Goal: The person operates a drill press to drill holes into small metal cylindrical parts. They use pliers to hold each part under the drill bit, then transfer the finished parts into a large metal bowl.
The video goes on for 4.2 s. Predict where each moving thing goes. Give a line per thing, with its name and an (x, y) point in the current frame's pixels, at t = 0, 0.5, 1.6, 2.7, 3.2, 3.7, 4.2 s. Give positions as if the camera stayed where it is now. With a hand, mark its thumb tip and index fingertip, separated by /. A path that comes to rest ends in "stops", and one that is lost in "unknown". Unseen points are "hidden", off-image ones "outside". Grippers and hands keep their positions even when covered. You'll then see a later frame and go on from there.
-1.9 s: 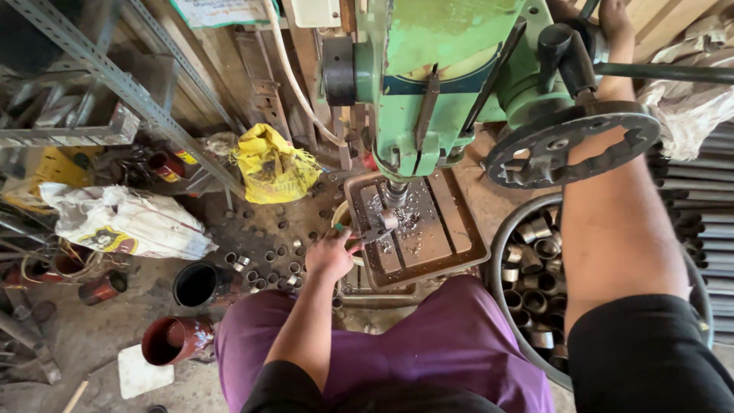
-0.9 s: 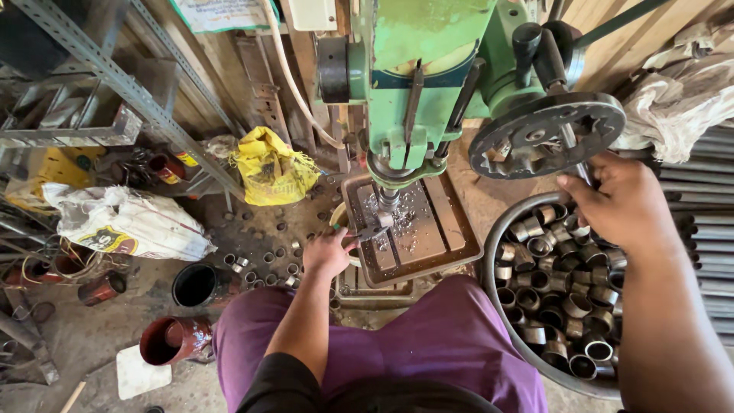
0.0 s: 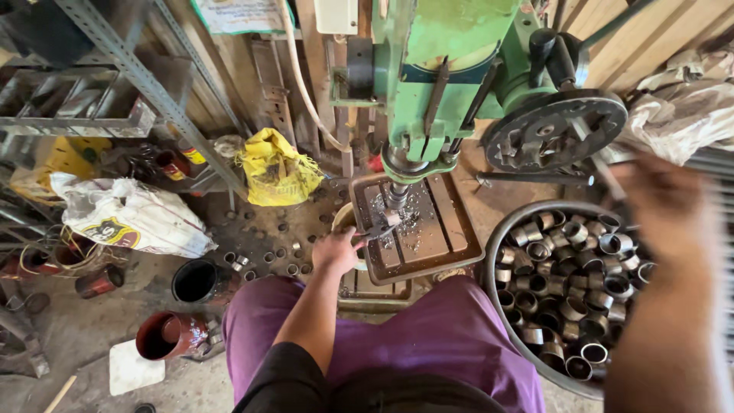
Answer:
metal pliers: (372, 233) (352, 233) (370, 226) (375, 229) (357, 215) (379, 236) (386, 238)
left hand: (362, 241)/(353, 236) (340, 252)/(339, 237) (358, 248)/(359, 233) (366, 244)/(362, 240) (352, 245)/(353, 231) (368, 248)/(364, 243) (366, 261)/(371, 247)
right hand: (622, 170)/(618, 163) (652, 175)/outside (641, 177)/(636, 174) (641, 173)/(633, 174) (671, 177)/(663, 171) (590, 262)/(597, 256) (554, 236)/(558, 223)

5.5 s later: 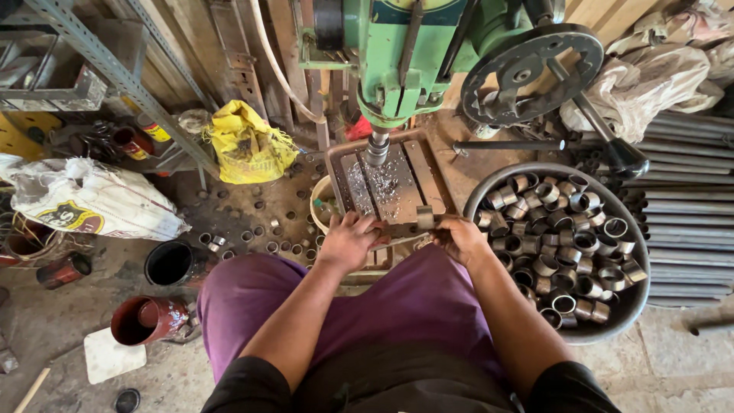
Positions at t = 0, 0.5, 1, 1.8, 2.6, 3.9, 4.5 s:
metal pliers: (392, 231) (349, 213) (350, 200) stops
three-spoke drill press feed lever: (544, 28) (544, 28) (551, 17) (553, 20) (551, 16) (561, 18) (560, 28)
short metal cylinder: (425, 217) (371, 199) (371, 186) stops
left hand: (369, 242)/(376, 235) (343, 219)/(335, 209) (344, 207)/(336, 202) stops
right hand: (439, 223)/(434, 222) (515, 178)/(503, 184) (596, 128)/(594, 109) (552, 144)/(556, 126) (543, 147)/(546, 135) (535, 143)/(538, 130) (523, 141)/(522, 142)

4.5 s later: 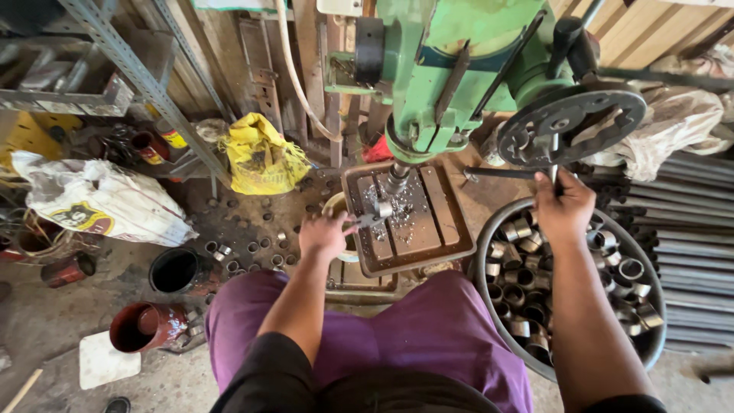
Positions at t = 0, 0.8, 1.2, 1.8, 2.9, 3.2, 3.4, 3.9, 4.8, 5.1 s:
metal pliers: (362, 221) (360, 220) (359, 221) (356, 220) (361, 219) (364, 216) (360, 230) (320, 219) (388, 242) (414, 253)
three-spoke drill press feed lever: (583, 67) (579, 49) (578, 55) (573, 54) (563, 51) stops
short metal cylinder: (384, 209) (381, 207) (380, 208) (378, 206) (382, 199) (382, 198) (376, 208) (332, 195) hidden hidden
short metal cylinder: hidden hidden hidden hidden hidden hidden hidden hidden (502, 234) (466, 236)
left hand: (352, 229)/(346, 223) (354, 228)/(340, 219) (353, 228)/(338, 219) (350, 225)/(339, 217) (354, 232)/(343, 222) (354, 234)/(343, 222) (348, 244)/(341, 221) (308, 246)/(301, 235) (370, 261)/(378, 255) (378, 278)/(397, 266)
right hand: (540, 174)/(539, 175) (705, 1)/outside (579, 208)/(578, 158) (562, 186)/(566, 160) (648, 225)/(711, 198) (643, 231)/(672, 214) (633, 234)/(665, 218) (560, 247)/(567, 241) (517, 231)/(508, 227) (484, 232)/(466, 229)

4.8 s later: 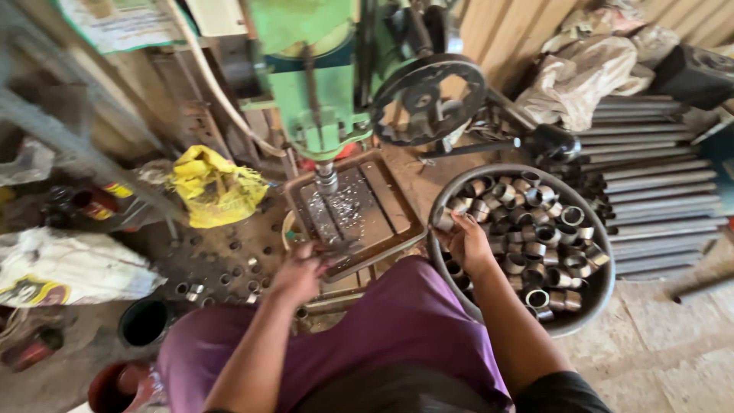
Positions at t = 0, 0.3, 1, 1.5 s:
metal pliers: (336, 249) (363, 254) (372, 265) (373, 263)
short metal cylinder: (444, 219) (409, 228) (410, 236) (392, 243)
left hand: (322, 270)/(329, 263) (334, 285)/(350, 270) (351, 302)/(361, 288) (355, 298)/(358, 288)
right hand: (456, 213)/(448, 211) (424, 220)/(408, 221) (424, 227)/(397, 223) (407, 236)/(388, 231)

